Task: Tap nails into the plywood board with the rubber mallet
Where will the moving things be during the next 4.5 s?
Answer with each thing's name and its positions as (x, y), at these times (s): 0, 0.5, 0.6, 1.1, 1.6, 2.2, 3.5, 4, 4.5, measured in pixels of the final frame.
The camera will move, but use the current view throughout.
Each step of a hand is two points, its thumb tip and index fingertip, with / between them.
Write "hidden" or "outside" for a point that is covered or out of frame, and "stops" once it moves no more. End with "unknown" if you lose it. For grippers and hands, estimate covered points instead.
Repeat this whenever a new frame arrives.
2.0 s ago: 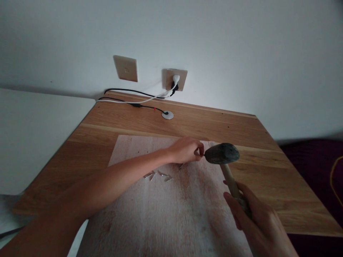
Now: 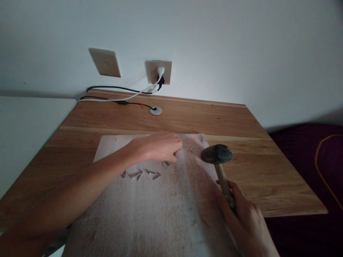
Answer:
left hand: (170, 155)/(168, 158) (178, 151)/(179, 151) (179, 149)/(180, 149) (180, 148)/(179, 148) (176, 150)/(179, 153) (177, 151)/(177, 154) (178, 143)/(186, 145) (178, 150)/(179, 151) (177, 150)/(179, 153)

